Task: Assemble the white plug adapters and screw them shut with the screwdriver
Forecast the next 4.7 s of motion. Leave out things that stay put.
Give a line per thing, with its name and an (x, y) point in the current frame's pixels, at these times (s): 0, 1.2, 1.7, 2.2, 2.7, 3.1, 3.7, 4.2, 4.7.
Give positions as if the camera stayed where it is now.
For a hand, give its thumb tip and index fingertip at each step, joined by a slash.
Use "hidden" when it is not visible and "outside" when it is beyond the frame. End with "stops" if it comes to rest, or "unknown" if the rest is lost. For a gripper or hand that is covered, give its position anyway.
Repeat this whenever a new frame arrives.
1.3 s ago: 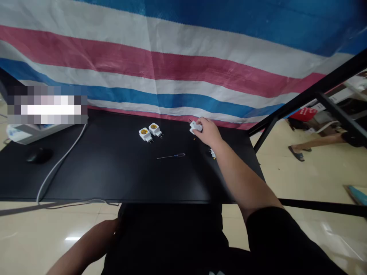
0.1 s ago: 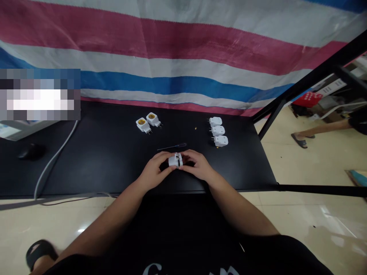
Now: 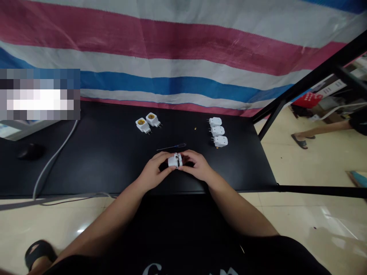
white plug adapter cover: (180, 159) (186, 157) (192, 152) (193, 153) (193, 153) (193, 153) (193, 152) (188, 154) (188, 154)
right hand: (178, 169)/(177, 156) (180, 162)/(179, 149) (190, 156)/(189, 148) (193, 170)/(190, 166) (188, 172)/(183, 174) (188, 173)/(189, 178) (198, 152)/(199, 152) (196, 147)/(195, 147) (193, 150)/(189, 151)

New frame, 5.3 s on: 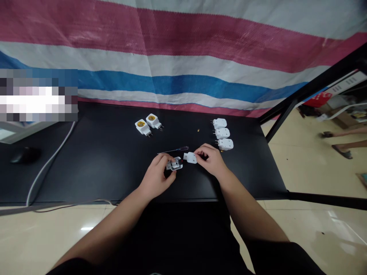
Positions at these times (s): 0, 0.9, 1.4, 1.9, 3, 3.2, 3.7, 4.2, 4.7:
white plug adapter body: (175, 163) (176, 164) (175, 164) (176, 164) (177, 168) (178, 168) (179, 130) (177, 134) (175, 131)
white plug adapter cover: (191, 157) (191, 159) (191, 158) (194, 150) (192, 148) stops
left hand: (172, 169)/(174, 163) (172, 169)/(175, 164) (172, 169)/(175, 163) (173, 168)/(175, 161) (180, 174)/(181, 162) (182, 177)/(181, 163) (186, 138)/(183, 127) (182, 142)/(179, 132) (175, 129)/(175, 128)
right hand: (198, 155)/(194, 156) (196, 156)/(193, 156) (196, 157)/(194, 157) (193, 158)/(193, 155) (184, 171)/(183, 167) (185, 171)/(184, 167) (186, 133)/(187, 130) (184, 137)/(185, 134) (186, 134)/(186, 132)

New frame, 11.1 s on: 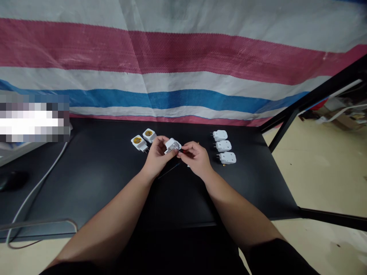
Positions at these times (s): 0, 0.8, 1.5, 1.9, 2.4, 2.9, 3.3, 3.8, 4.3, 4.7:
left hand: (178, 151)/(168, 142) (178, 151)/(168, 143) (179, 151)/(168, 144) (178, 149)/(167, 144) (178, 150)/(168, 145) (178, 150)/(169, 144) (178, 151)/(170, 145) (178, 151)/(171, 144) (181, 156)/(176, 144) (182, 155)/(178, 143)

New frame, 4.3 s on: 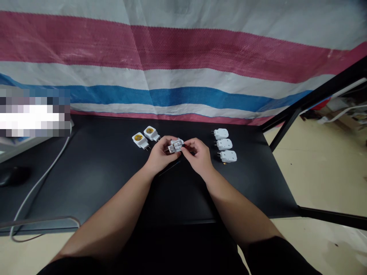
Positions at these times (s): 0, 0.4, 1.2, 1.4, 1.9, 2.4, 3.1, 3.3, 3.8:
left hand: (182, 153)/(177, 141) (183, 153)/(179, 141) (183, 152)/(178, 142) (183, 153)/(178, 143) (183, 152)/(178, 141) (179, 147)/(177, 138) (183, 153)/(181, 142) (182, 151)/(179, 140) (178, 146)/(176, 138)
right hand: (182, 147)/(183, 146) (181, 149)/(183, 147) (183, 147)/(184, 147) (182, 147)/(185, 148) (183, 148)/(185, 148) (179, 152)/(185, 153) (182, 148)/(182, 150) (187, 147)/(186, 149) (187, 151)/(186, 152)

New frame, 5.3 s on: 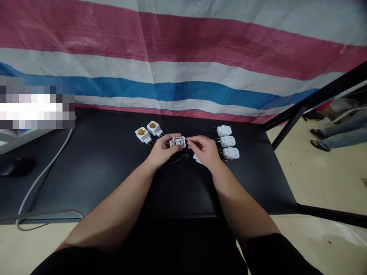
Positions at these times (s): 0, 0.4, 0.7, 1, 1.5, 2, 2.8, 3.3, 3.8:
left hand: (183, 147)/(181, 136) (184, 148)/(182, 136) (183, 148)/(181, 135) (184, 149)/(181, 136) (183, 152)/(185, 138) (182, 148)/(181, 137) (177, 144)/(177, 134) stops
right hand: (189, 143)/(185, 141) (186, 144)/(186, 144) (186, 143)/(184, 144) (185, 144)/(183, 145) (185, 146)/(187, 146) (182, 144)/(187, 145) (186, 147)/(186, 149) (187, 153)/(185, 155) (183, 155)/(181, 156)

